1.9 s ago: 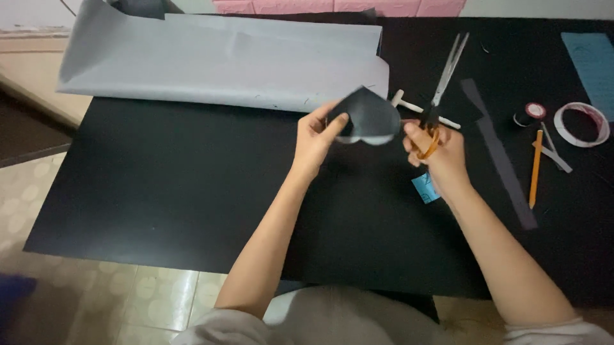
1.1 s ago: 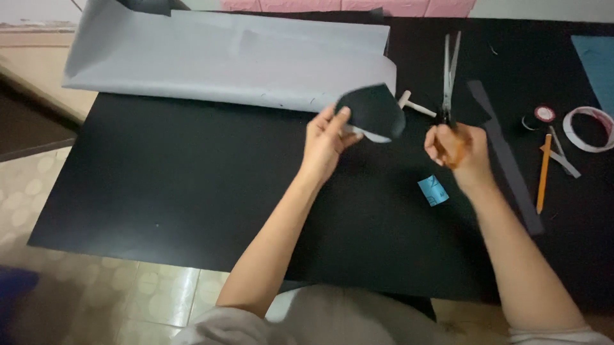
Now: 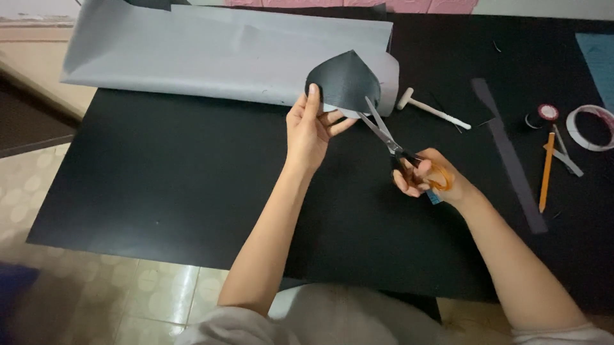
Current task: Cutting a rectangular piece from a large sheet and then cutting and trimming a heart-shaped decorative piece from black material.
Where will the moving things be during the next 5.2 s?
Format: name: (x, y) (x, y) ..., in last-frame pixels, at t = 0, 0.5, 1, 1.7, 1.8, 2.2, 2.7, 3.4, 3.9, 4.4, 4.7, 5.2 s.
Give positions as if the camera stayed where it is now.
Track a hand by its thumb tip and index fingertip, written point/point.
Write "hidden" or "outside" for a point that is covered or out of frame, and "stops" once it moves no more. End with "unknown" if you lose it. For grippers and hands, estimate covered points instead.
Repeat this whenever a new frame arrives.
black and grey heart-shaped piece: (343, 84) (348, 88) (346, 90) (346, 93) (345, 92) (344, 92) (357, 100) (357, 101) (342, 90) (393, 118) (398, 145) (390, 141)
orange-handled scissors: (399, 153) (402, 151) (400, 154) (400, 155) (397, 154) (397, 155) (400, 154) (399, 154) (401, 156) (446, 116) (450, 113) (465, 106)
left hand: (315, 85)/(329, 84) (321, 87)/(334, 92) (320, 89)/(335, 92) (320, 87)/(335, 92) (320, 88)/(334, 91) (321, 88)/(335, 90) (333, 91)/(346, 97) (332, 91)/(345, 102) (329, 91)/(331, 93) (379, 127)/(379, 120) (397, 151)/(395, 156) (382, 130)/(383, 143)
right hand: (422, 160)/(403, 185) (421, 163)/(409, 181) (401, 173)/(412, 186) (400, 175)/(410, 186) (399, 175)/(408, 186) (396, 177)/(409, 187) (398, 176)/(407, 184) (399, 177)/(408, 183) (405, 178)/(412, 184) (408, 130)/(415, 143) (416, 134)/(427, 141) (437, 125)/(437, 129)

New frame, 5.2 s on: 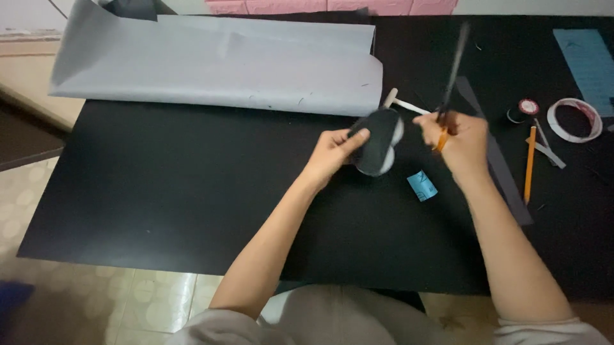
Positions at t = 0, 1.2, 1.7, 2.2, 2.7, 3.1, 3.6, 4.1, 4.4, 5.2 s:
black and grey heart-shaped piece: (377, 141) (368, 129) (334, 109) (354, 112) (390, 142) (395, 153) (394, 158) (385, 151) stops
orange-handled scissors: (446, 103) (481, 88) (500, 105) (486, 111) stops
left hand: (369, 130)/(370, 143) (362, 136)/(362, 127) (333, 116)/(327, 111) (349, 120)/(344, 112) (383, 138)/(380, 135) (373, 135)/(380, 142) (376, 137)/(377, 148) (373, 131)/(374, 132) (369, 128)/(374, 134) (376, 141)/(378, 138)
right hand: (422, 123)/(422, 127) (453, 111)/(457, 101) (490, 123)/(502, 128) (496, 119)/(508, 107) (392, 141)/(397, 128) (403, 149)/(392, 136) (394, 153)/(382, 142) (404, 136)/(400, 137) (407, 135)/(403, 135) (403, 138)/(399, 139)

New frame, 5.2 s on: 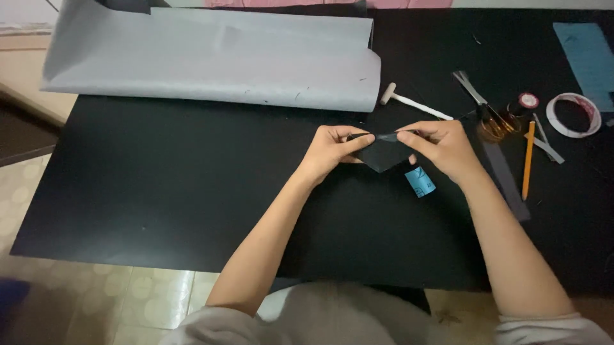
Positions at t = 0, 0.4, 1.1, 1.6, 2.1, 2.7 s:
black and grey heart-shaped piece: (382, 151) (381, 151) (383, 145) (386, 140) stops
left hand: (372, 138)/(375, 135) (375, 140)/(376, 133) (375, 138)/(369, 123) (372, 131)/(376, 122) (374, 132)/(375, 127) (376, 132)/(376, 129)
right hand: (399, 135)/(396, 135) (395, 136)/(392, 134) (386, 132)/(389, 129) (392, 126)/(394, 128) (405, 121)/(405, 125) (399, 128)/(398, 125)

